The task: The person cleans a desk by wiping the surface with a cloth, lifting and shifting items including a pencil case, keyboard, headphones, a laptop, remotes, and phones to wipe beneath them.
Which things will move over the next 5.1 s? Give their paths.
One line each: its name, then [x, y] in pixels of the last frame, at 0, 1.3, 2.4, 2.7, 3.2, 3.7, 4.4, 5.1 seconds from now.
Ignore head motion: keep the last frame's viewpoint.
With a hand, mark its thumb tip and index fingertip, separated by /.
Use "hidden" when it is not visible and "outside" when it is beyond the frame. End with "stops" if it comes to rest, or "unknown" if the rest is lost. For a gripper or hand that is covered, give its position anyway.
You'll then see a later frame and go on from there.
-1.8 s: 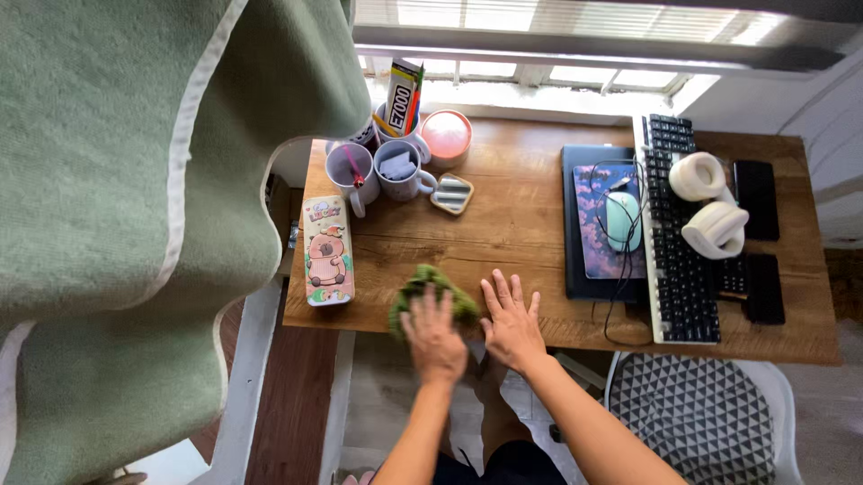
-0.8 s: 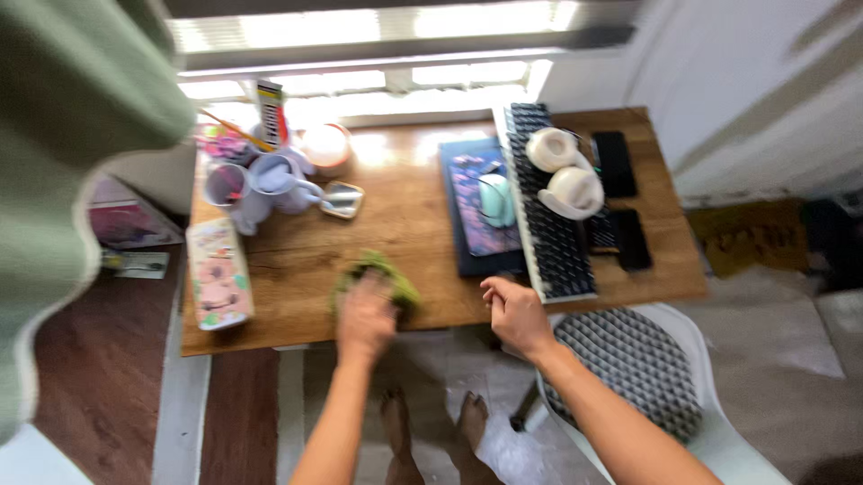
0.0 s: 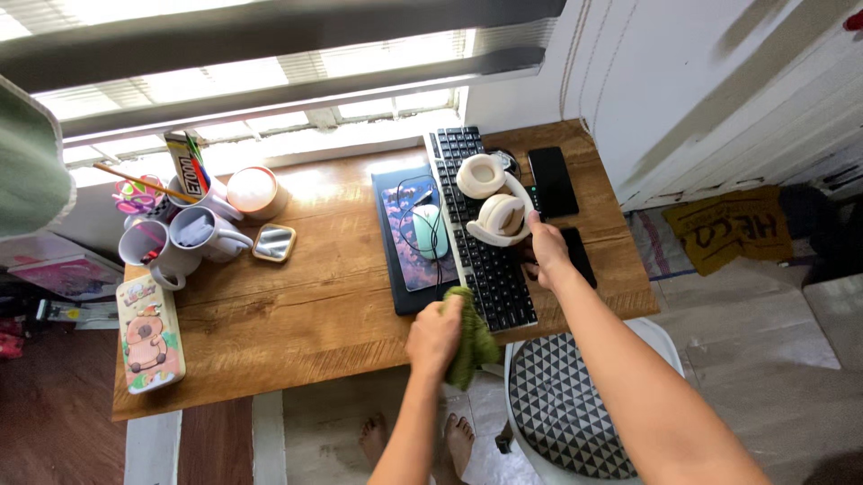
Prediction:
green cleaning cloth: [467, 339] [402, 367] [348, 306] [386, 264] [376, 270] [267, 259] [278, 225] [288, 249]
black and silver wired keyboard: [483, 229] [404, 238] [431, 253] [462, 260] [446, 263] [368, 280] [372, 263] [373, 265]
white over-ear headphones: [495, 199] [397, 210] [412, 232] [447, 235] [431, 239] [348, 258] [350, 245] [352, 246]
left hand: [454, 295]/[449, 308] [410, 348]/[398, 325] [353, 283]/[345, 274] [396, 250]/[359, 226] [375, 248]/[364, 252] [270, 249]/[264, 237] [267, 220]/[271, 227] [271, 260]/[276, 247]
right hand: [533, 215]/[526, 225] [418, 232]/[438, 222] [444, 249]/[457, 238] [477, 254]/[489, 244] [460, 255]/[471, 246] [372, 269]/[390, 259] [370, 255]/[394, 246] [370, 256]/[396, 246]

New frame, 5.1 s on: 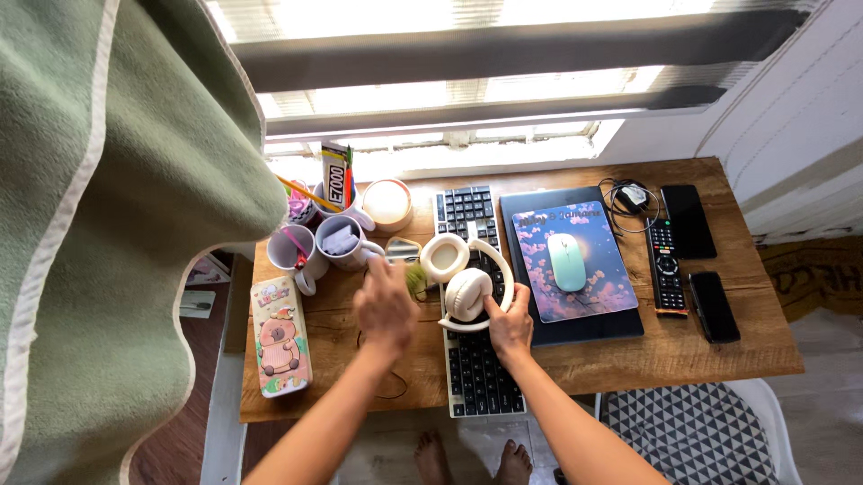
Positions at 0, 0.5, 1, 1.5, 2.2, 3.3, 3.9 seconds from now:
green cleaning cloth: [413, 280] [413, 302] [407, 306] [439, 322] [540, 317] [564, 314] [582, 268]
black and silver wired keyboard: [477, 299] [480, 299] [477, 297] [466, 286] [455, 285] stops
white over-ear headphones: [465, 280] [465, 284] [463, 281] [455, 267] stops
dark laptop with floral mouse pad and mint mouse: [570, 264] [570, 264] [570, 264] [570, 264] [564, 273] [607, 276] [698, 299]
left hand: [395, 290]/[400, 277] [400, 301]/[409, 291] [392, 311]/[406, 292] [446, 305]/[424, 284] [541, 300]/[521, 292] [560, 292]/[551, 281] [601, 274]/[579, 237]
right hand: [486, 294]/[510, 285] [487, 295]/[509, 286] [490, 296]/[510, 288] [478, 276]/[510, 263] [600, 281]/[616, 270] [635, 294]/[609, 288] [747, 322]/[711, 306]

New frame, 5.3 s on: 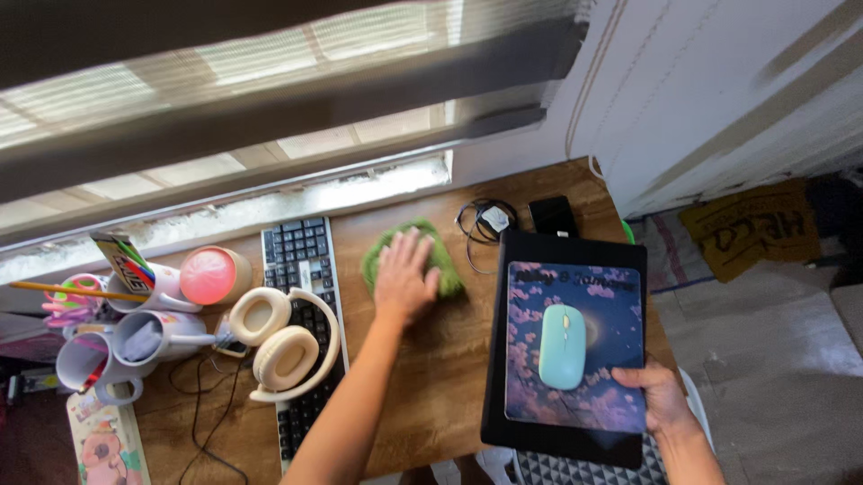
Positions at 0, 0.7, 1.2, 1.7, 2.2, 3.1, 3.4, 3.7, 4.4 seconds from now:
green cleaning cloth: [410, 261] [401, 297] [416, 311] [436, 390] [414, 407] [482, 344] [430, 362] [402, 257] [386, 243]
dark laptop with floral mouse pad and mint mouse: [566, 346] [561, 350] [589, 351] [594, 345] [582, 345] [602, 356] [610, 373] [610, 381] [594, 394]
left hand: [438, 266]/[427, 231] [428, 298]/[412, 267] [442, 315]/[426, 281] [464, 398]/[447, 357] [443, 417]/[425, 377] [515, 371]/[507, 324] [459, 369]/[446, 330] [429, 258]/[412, 229] [408, 243]/[392, 211]
right hand: [616, 373]/[596, 347] [613, 376]/[593, 344] [638, 383]/[616, 346] [646, 373]/[622, 341] [630, 368]/[609, 343] [652, 383]/[630, 351] [662, 401]/[640, 368] [663, 410]/[641, 379] [651, 423]/[627, 383]

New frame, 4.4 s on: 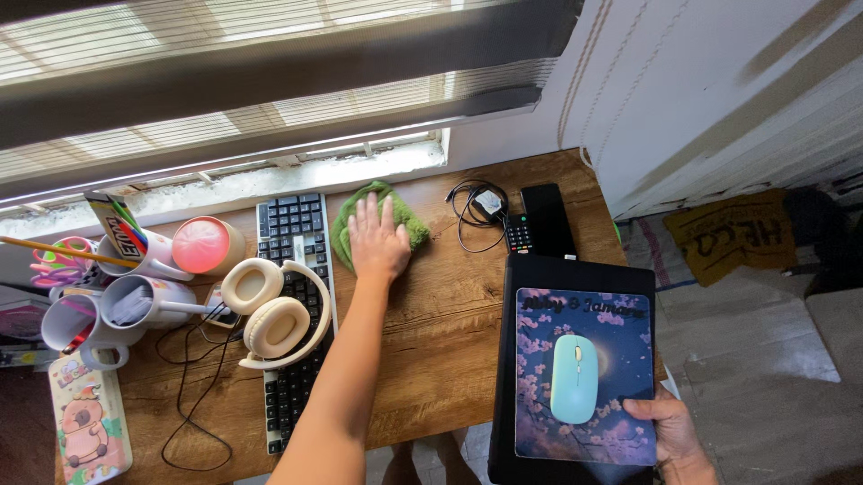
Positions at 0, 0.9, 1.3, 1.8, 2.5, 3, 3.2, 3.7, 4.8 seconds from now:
green cleaning cloth: [379, 225] [369, 439] [379, 438] [374, 423] [382, 418] [387, 421] [387, 418] [392, 406] [484, 345]
dark laptop with floral mouse pad and mint mouse: [576, 372] [414, 308] [396, 308] [389, 297] stops
charger with coiled black cable: [485, 205] [485, 205] [485, 205] [485, 205] [485, 205] [468, 212] [466, 218] [422, 193] [398, 239]
black remote control: [519, 238] [519, 238] [519, 238] [519, 238] [519, 238] [519, 238] [519, 238] [519, 238] [521, 256]
left hand: [400, 225]/[385, 194] [353, 435]/[356, 406] [352, 415]/[357, 384] [346, 400]/[338, 372] [353, 391]/[335, 372] [364, 416]/[348, 389] [363, 408]/[348, 381] [365, 396]/[353, 365] [472, 335]/[450, 293]
right hand: [629, 400]/[608, 364] [465, 309]/[447, 297] [444, 305]/[427, 297] [425, 298]/[424, 282] [421, 299]/[454, 276] [477, 227]/[468, 182] [473, 226]/[464, 193] [425, 207]/[430, 180] [502, 282]/[528, 238]

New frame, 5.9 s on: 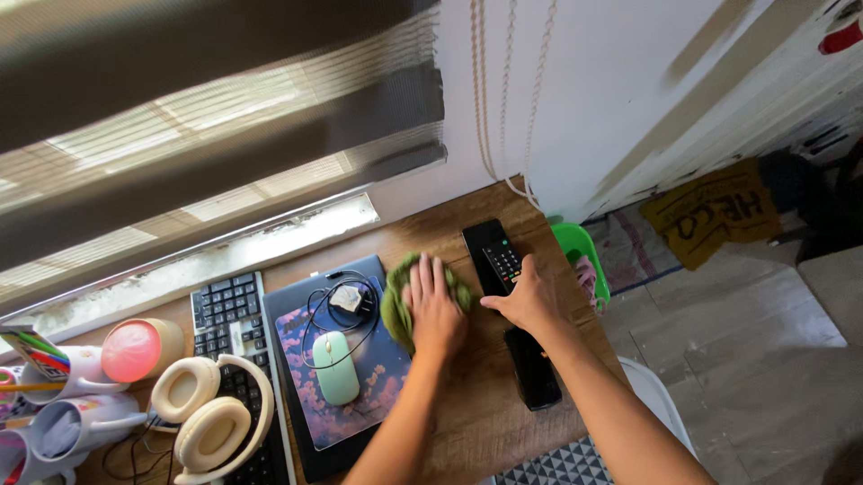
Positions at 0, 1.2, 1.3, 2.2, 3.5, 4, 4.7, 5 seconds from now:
green cleaning cloth: [422, 299] [499, 233] [499, 261] [437, 324] [434, 340] [438, 347] [513, 346] [565, 401]
black remote control: [512, 279] [626, 331] [632, 341] [514, 281] [448, 241] [466, 251] stops
large black phone: [488, 252] [587, 280] [592, 289] [497, 244] [504, 250] stops
small black phone: [533, 368] [533, 368] [533, 368] [533, 368] [533, 368] [533, 368] [606, 365] [617, 354]
left hand: [453, 293]/[435, 260] [530, 248]/[541, 210] [533, 281]/[544, 249] [465, 328]/[458, 292] [462, 343]/[444, 310] [464, 346]/[446, 312] [545, 342]/[539, 312] [595, 420]/[608, 392]
right hand: [488, 300]/[526, 263] [589, 343]/[623, 306] [589, 340]/[633, 299] [494, 294]/[525, 250] [431, 254]/[460, 216] [464, 269]/[478, 229] [593, 379]/[625, 317] [602, 376]/[643, 317]

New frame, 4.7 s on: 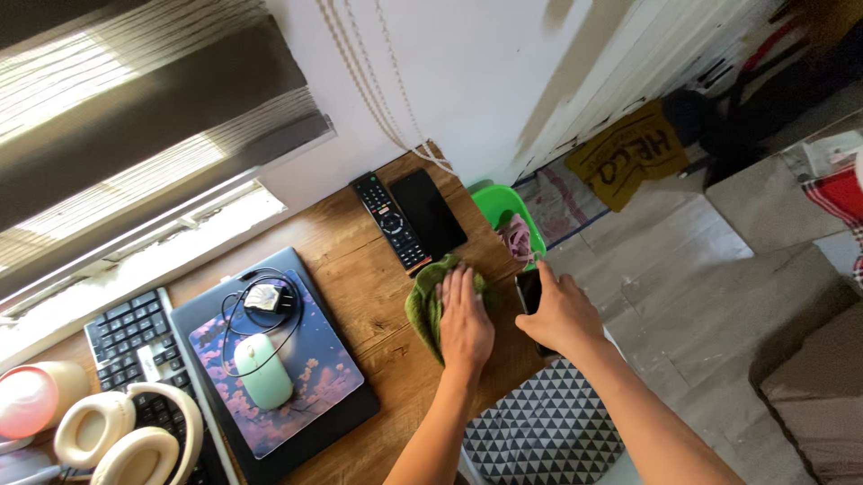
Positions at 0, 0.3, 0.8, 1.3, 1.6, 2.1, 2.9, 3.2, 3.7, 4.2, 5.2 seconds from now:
green cleaning cloth: [446, 304] [503, 346] [428, 369] [397, 353] [371, 471] outside outside outside hidden hidden hidden
small black phone: [537, 304] [545, 293] [476, 295] [465, 291] [477, 301] [477, 301] hidden hidden hidden hidden hidden
left hand: [476, 294]/[466, 267] [532, 357]/[540, 328] [451, 365]/[444, 331] [417, 346]/[406, 313] [387, 484]/[400, 439] outside/[346, 458] outside outside unknown
right hand: [524, 320]/[545, 256] [530, 315]/[560, 253] [469, 323]/[477, 257] [453, 323]/[448, 277] [416, 402]/[394, 373] [394, 435]/[366, 397] outside outside unknown

